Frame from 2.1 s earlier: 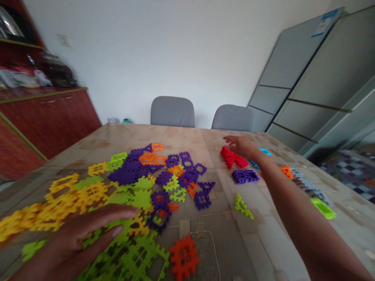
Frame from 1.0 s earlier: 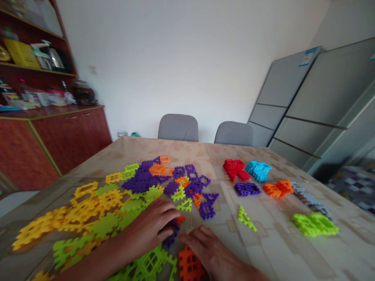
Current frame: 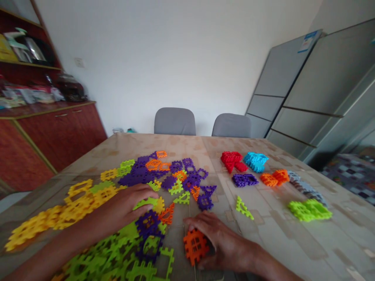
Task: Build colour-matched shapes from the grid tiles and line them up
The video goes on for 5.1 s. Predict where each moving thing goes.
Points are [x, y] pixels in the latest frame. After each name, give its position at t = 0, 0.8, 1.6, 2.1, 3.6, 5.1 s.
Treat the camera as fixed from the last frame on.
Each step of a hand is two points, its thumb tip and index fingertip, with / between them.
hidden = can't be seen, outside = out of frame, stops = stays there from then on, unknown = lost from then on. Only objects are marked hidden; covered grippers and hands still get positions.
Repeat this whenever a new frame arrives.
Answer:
orange arch tile: [155, 164] [155, 164] [164, 166] [166, 172] [200, 211] [219, 226]
orange window tile: [180, 176] [180, 176] [180, 176] [180, 176] [182, 174] [196, 245]
left hand: [153, 208]/[160, 203] [160, 166]/[162, 160] [168, 168]/[169, 165] [174, 171]/[174, 170] [184, 177]/[183, 172] [176, 243]/[182, 251]
right hand: [199, 276]/[184, 225] [200, 224]/[189, 222] [200, 225]/[188, 221] [201, 224]/[189, 220] [205, 227]/[196, 210] [208, 249]/[199, 238]

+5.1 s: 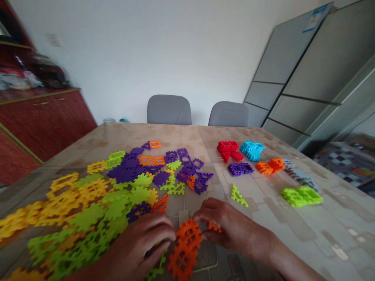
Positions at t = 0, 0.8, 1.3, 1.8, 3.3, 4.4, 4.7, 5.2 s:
stack of orange window tiles: [182, 261] [185, 250] [189, 238] stops
orange window tile: [189, 235] [185, 245] [189, 236] stops
orange arch tile: [157, 161] [157, 161] [157, 161] [157, 161] [158, 159] [157, 159] [157, 159] [215, 208]
left hand: [169, 234]/[175, 242] [123, 178]/[128, 176] [134, 185]/[139, 184] [139, 164]/[140, 162] [163, 162]/[165, 155] unknown
right hand: [202, 238]/[193, 228] [192, 255]/[166, 242] [198, 253]/[179, 214] [196, 257]/[173, 226] [215, 209]/[201, 192] [217, 206]/[205, 192] [219, 204]/[207, 192] [252, 164]/[251, 151]

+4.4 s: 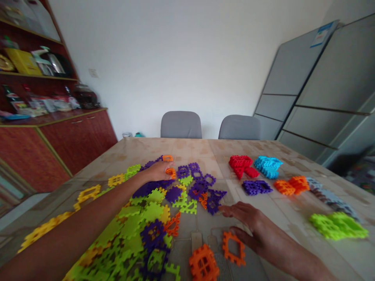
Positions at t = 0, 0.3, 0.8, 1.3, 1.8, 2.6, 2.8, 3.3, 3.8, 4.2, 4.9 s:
orange arch tile: [170, 173] [170, 173] [231, 233] [234, 257] stops
orange arch tile: [168, 158] [168, 158] [168, 158] [168, 158] [168, 158] [168, 158] [169, 158] [181, 168] [224, 247] [231, 233] [235, 254]
purple window tile: [153, 233] [153, 233] [153, 233] [153, 233] [153, 233] [153, 233] [153, 233] [153, 233] [153, 233] [154, 226] [163, 210]
right hand: [234, 231]/[220, 213] [235, 228]/[221, 213] [270, 184]/[268, 169] [251, 209]/[244, 191] [233, 267]/[217, 213] [242, 276]/[217, 221] [241, 253]/[222, 217] [238, 216]/[227, 198] [227, 230]/[220, 207] [235, 224]/[229, 223] [232, 237]/[228, 241]

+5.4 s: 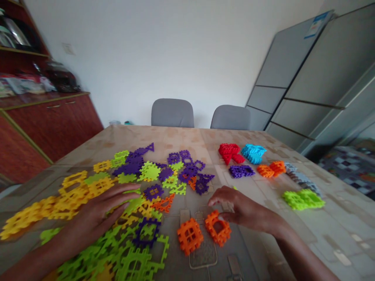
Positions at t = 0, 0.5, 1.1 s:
left hand: [129, 205]/[142, 198] [133, 208]/[144, 202] [141, 225]/[156, 216]
right hand: [217, 219]/[210, 212] [225, 246]/[205, 223] [225, 246]/[210, 223]

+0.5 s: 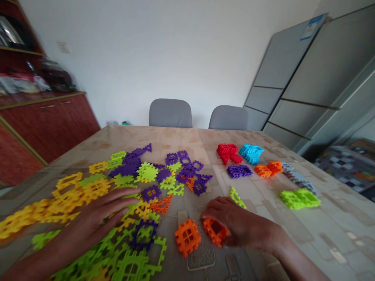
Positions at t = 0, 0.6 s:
left hand: [129, 210]/[141, 204] [138, 227]/[153, 218]

